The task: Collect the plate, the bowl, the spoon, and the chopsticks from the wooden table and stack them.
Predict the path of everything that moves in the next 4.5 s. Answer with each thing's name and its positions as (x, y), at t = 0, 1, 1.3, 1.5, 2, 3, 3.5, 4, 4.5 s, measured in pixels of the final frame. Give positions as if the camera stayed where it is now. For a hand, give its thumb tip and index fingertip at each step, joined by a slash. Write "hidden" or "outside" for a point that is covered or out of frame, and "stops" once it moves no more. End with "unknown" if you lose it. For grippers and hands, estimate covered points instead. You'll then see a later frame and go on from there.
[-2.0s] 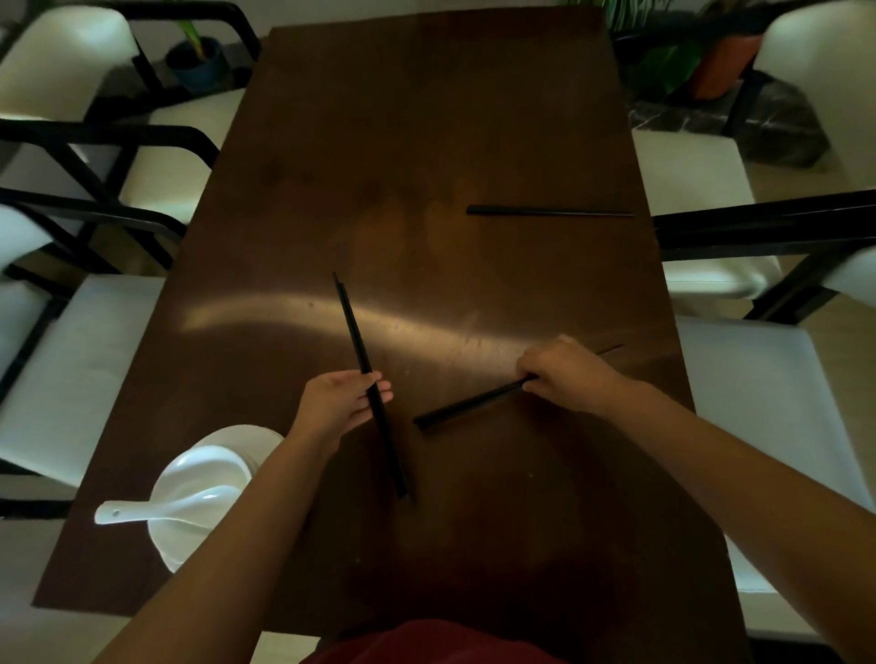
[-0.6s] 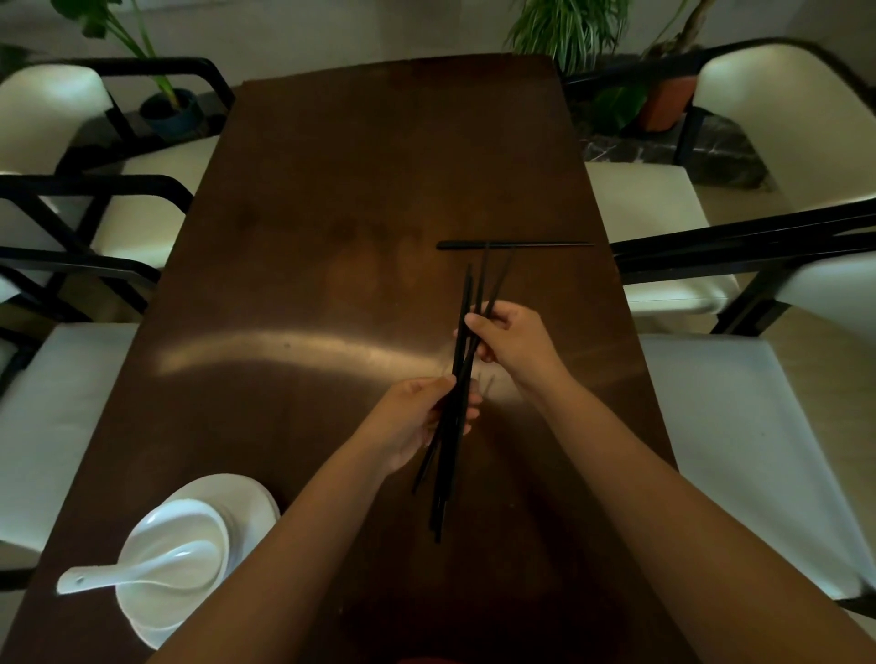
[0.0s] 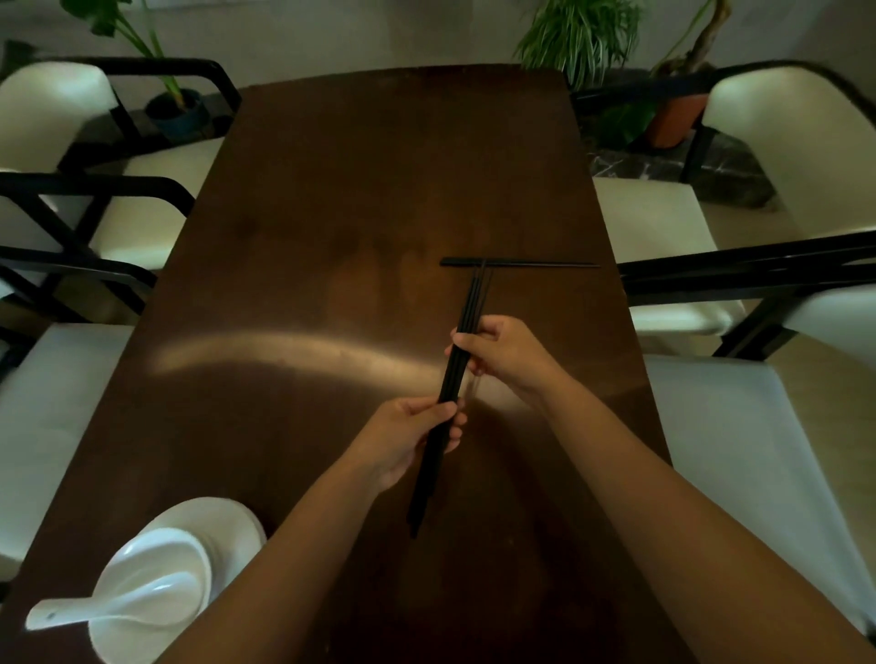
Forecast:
bundle of black chopsticks: (449, 397) (402, 360) (391, 375) (389, 374) (422, 415) (437, 352) (431, 292) (331, 314) (0, 443)
pair of black chopsticks: (517, 263) (514, 303) (514, 298) (488, 341) hidden hidden hidden hidden hidden
left hand: (450, 410)/(463, 407) (408, 362)/(421, 360) (398, 373)/(412, 372) (396, 372)/(413, 372) (429, 390)/(454, 402) (370, 407)/(430, 409) (365, 381)/(394, 363) (201, 410)/(234, 419) outside
right hand: (452, 338)/(449, 339) (530, 302)/(528, 300) (534, 305)/(528, 306) (527, 327)/(518, 334) (452, 342)/(446, 350) (437, 284)/(430, 296) (411, 273)/(404, 274) (326, 282)/(313, 296) (31, 360)/(32, 363)

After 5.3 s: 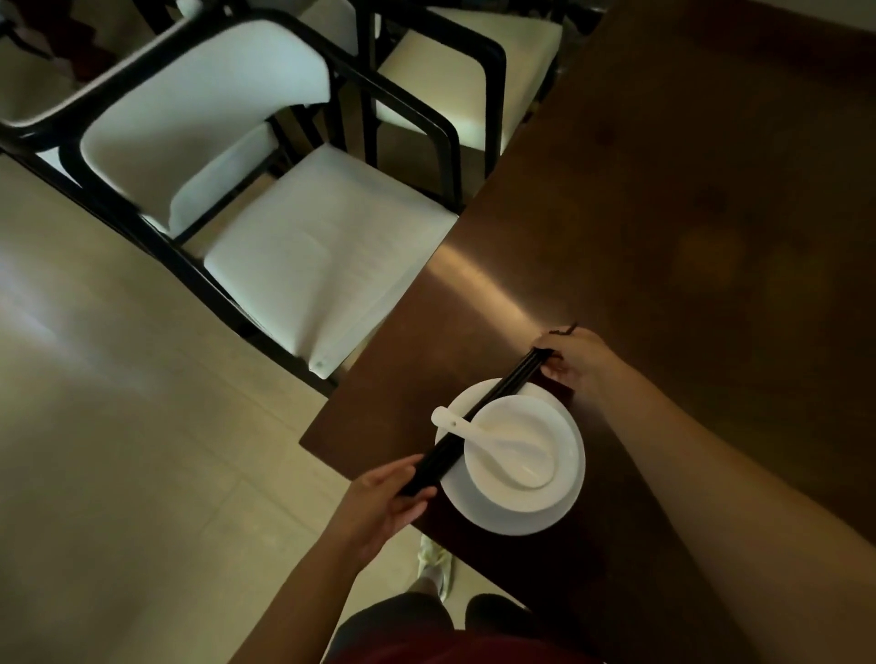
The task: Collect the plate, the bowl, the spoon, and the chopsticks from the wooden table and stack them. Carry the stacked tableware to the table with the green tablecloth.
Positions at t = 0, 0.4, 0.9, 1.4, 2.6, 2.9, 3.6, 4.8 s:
bundle of black chopsticks: (486, 409) (483, 411) (482, 412) (479, 415) (610, 499) outside outside hidden
white ceramic spoon: (493, 445) (493, 445) (493, 445) (493, 445) (647, 550) outside hidden hidden
small white bowl: (520, 452) (520, 452) (520, 452) (520, 452) (685, 569) outside hidden hidden
white plate: (511, 457) (511, 457) (511, 457) (511, 457) (649, 560) outside outside hidden
left hand: (411, 472)/(422, 460) (413, 464)/(434, 458) (402, 449)/(417, 447) (463, 392)/(470, 388) (593, 486)/(604, 476) outside outside unknown
right hand: (532, 347)/(541, 338) (540, 349)/(551, 327) (568, 345)/(570, 339) (572, 491)/(584, 471) (717, 620)/(727, 580) outside unknown

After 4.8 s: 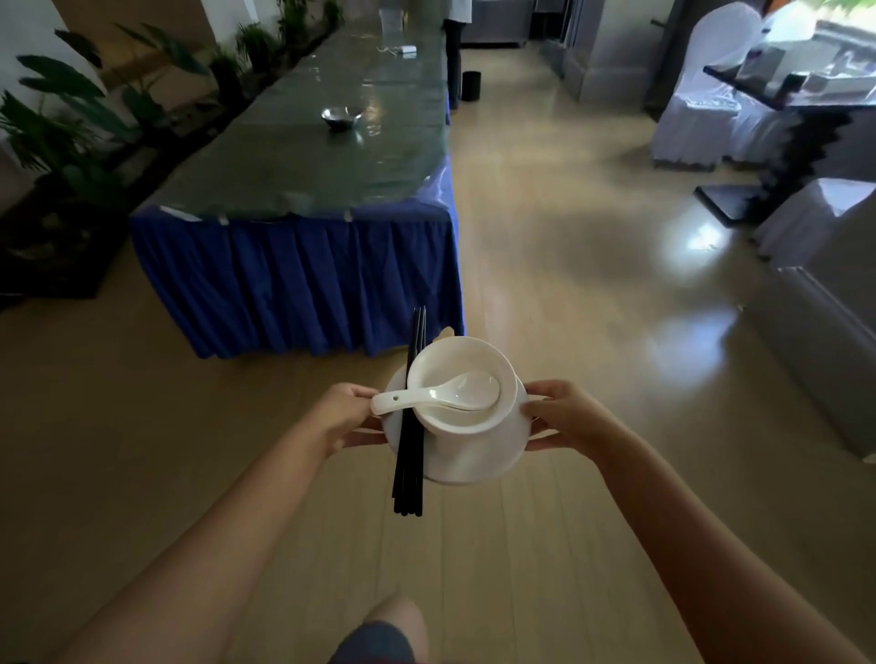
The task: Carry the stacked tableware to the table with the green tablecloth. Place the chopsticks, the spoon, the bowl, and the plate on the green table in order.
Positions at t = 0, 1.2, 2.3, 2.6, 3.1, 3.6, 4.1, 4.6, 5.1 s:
bundle of black chopsticks: (412, 411) (475, 156) (404, 137) (399, 148) (401, 159) (401, 153) (401, 153) (380, 149) (332, 170)
white ceramic spoon: (435, 396) (485, 138) (409, 119) (404, 129) (408, 140) (409, 132) stops
small white bowl: (461, 385) (489, 139) (407, 122) (400, 134) (404, 145) stops
white plate: (457, 416) (489, 162) (410, 141) (404, 152) (406, 163) stops
left hand: (392, 412)/(402, 406) (462, 166)/(468, 157) (402, 140)/(400, 137) (401, 148)/(396, 149) (404, 155)/(398, 159) (418, 160)/(420, 160) (428, 149)/(425, 148) (410, 149)/(406, 147) (359, 173)/(353, 174)
right hand: (525, 414)/(503, 396) (518, 142)/(506, 143) (419, 123)/(412, 119) (409, 132)/(400, 134) (410, 141)/(401, 146) (373, 131)/(369, 138) (370, 147)/(365, 151) (347, 134)/(342, 138) (299, 150)/(295, 150)

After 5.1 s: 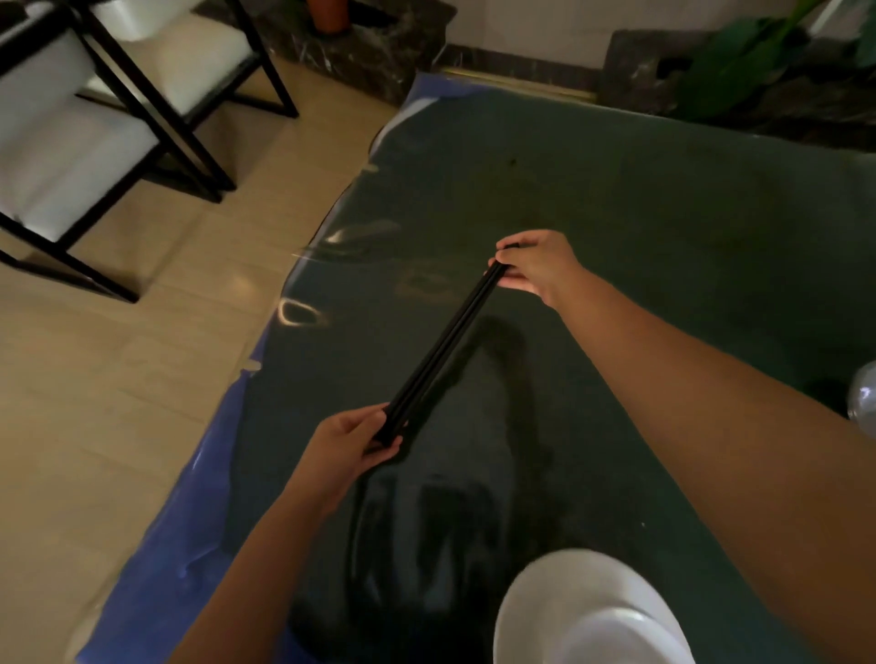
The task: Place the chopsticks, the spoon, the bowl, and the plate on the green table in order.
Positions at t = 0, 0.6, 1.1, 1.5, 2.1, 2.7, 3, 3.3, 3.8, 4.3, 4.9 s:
bundle of black chopsticks: (443, 348) (399, 318) stops
white ceramic spoon: outside outside outside outside outside outside (578, 602) (523, 436) (478, 312) (483, 308) (485, 314)
left hand: (381, 412)/(394, 397) (359, 377)/(351, 355) (385, 393)/(380, 356) (377, 388)/(375, 350) (539, 658)/(532, 627) outside (507, 608)/(535, 606) (481, 468)/(487, 456) (454, 346)/(466, 333) (461, 338)/(469, 333) outside/(628, 583)
right hand: (493, 258)/(489, 248) (424, 237)/(425, 232) (431, 255)/(438, 239) (438, 267)/(435, 261) outside/(618, 618) outside/(602, 640) (642, 565)/(629, 537) (573, 405)/(562, 392) (506, 274)/(494, 272) (502, 268)/(497, 261) (645, 593)/(645, 528)

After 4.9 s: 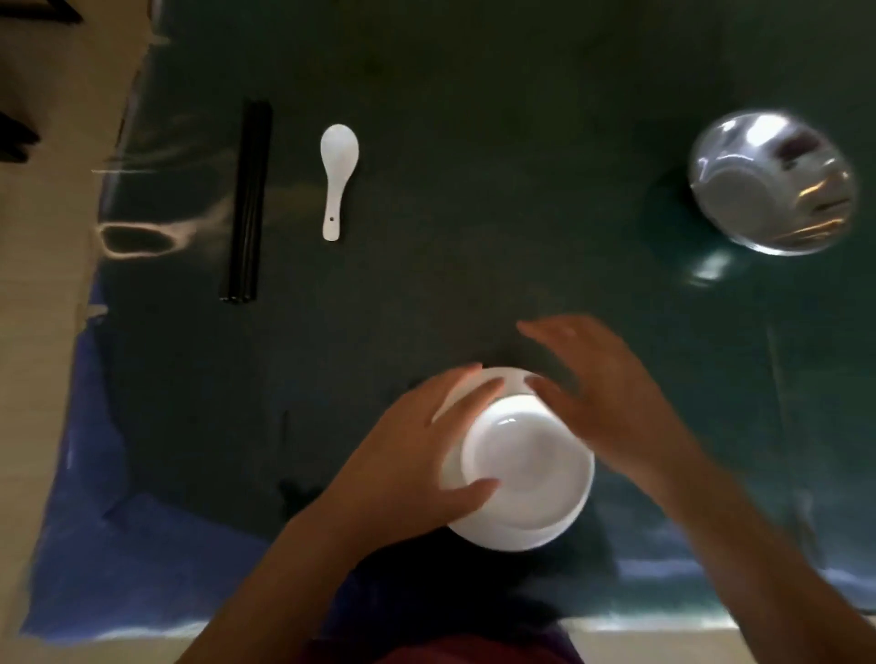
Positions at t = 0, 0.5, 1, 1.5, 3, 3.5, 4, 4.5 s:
small white bowl: (526, 460) (515, 455) (510, 425) (447, 230) (445, 175) stops
white plate: (512, 460) (512, 460) (512, 460) (512, 460) (500, 454) (505, 455) (579, 260) (592, 228)
left hand: (496, 482)/(502, 374) (469, 512)/(483, 448) (464, 477)/(472, 422) (409, 282)/(405, 233) (454, 520)/(450, 439) (465, 522)/(469, 446) (540, 323)/(555, 248) (559, 291)/(566, 231)
right hand: (528, 382)/(520, 329) (574, 486)/(558, 441) (573, 452)/(559, 410) (504, 238)/(483, 205) (562, 488)/(553, 444) (572, 482)/(562, 444) (639, 284)/(635, 251) (625, 271)/(633, 240)

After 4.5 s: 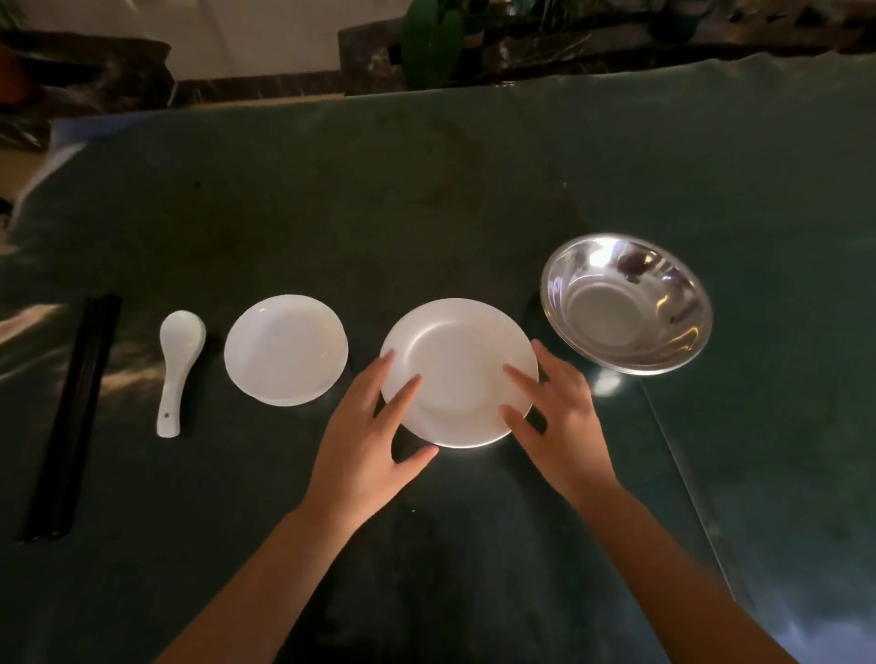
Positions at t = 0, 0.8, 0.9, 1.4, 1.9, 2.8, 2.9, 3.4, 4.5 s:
white ceramic spoon: (177, 370) (177, 370) (177, 370) (177, 370) (177, 370) (177, 370) (177, 370) (177, 370) (179, 335)
small white bowl: (286, 349) (286, 349) (286, 349) (286, 349) (289, 347) (273, 321) (272, 321) (260, 314) (260, 314)
white plate: (458, 372) (446, 336) (443, 328) (447, 315) stops
left hand: (433, 450)/(424, 385) (415, 410)/(422, 388) (412, 399)/(420, 380) (392, 415)/(389, 371) (258, 413)/(262, 391) (253, 348)/(234, 286) (261, 365)/(236, 290) (196, 440)/(178, 372) (159, 408)/(162, 386)
right hand: (501, 414)/(501, 379) (484, 402)/(475, 376) (483, 395)/(472, 368) (449, 395)/(441, 356) (351, 413)/(328, 383) (315, 322)/(322, 287) (317, 317)/(321, 285) (278, 301)/(285, 266) (182, 289)/(177, 292)

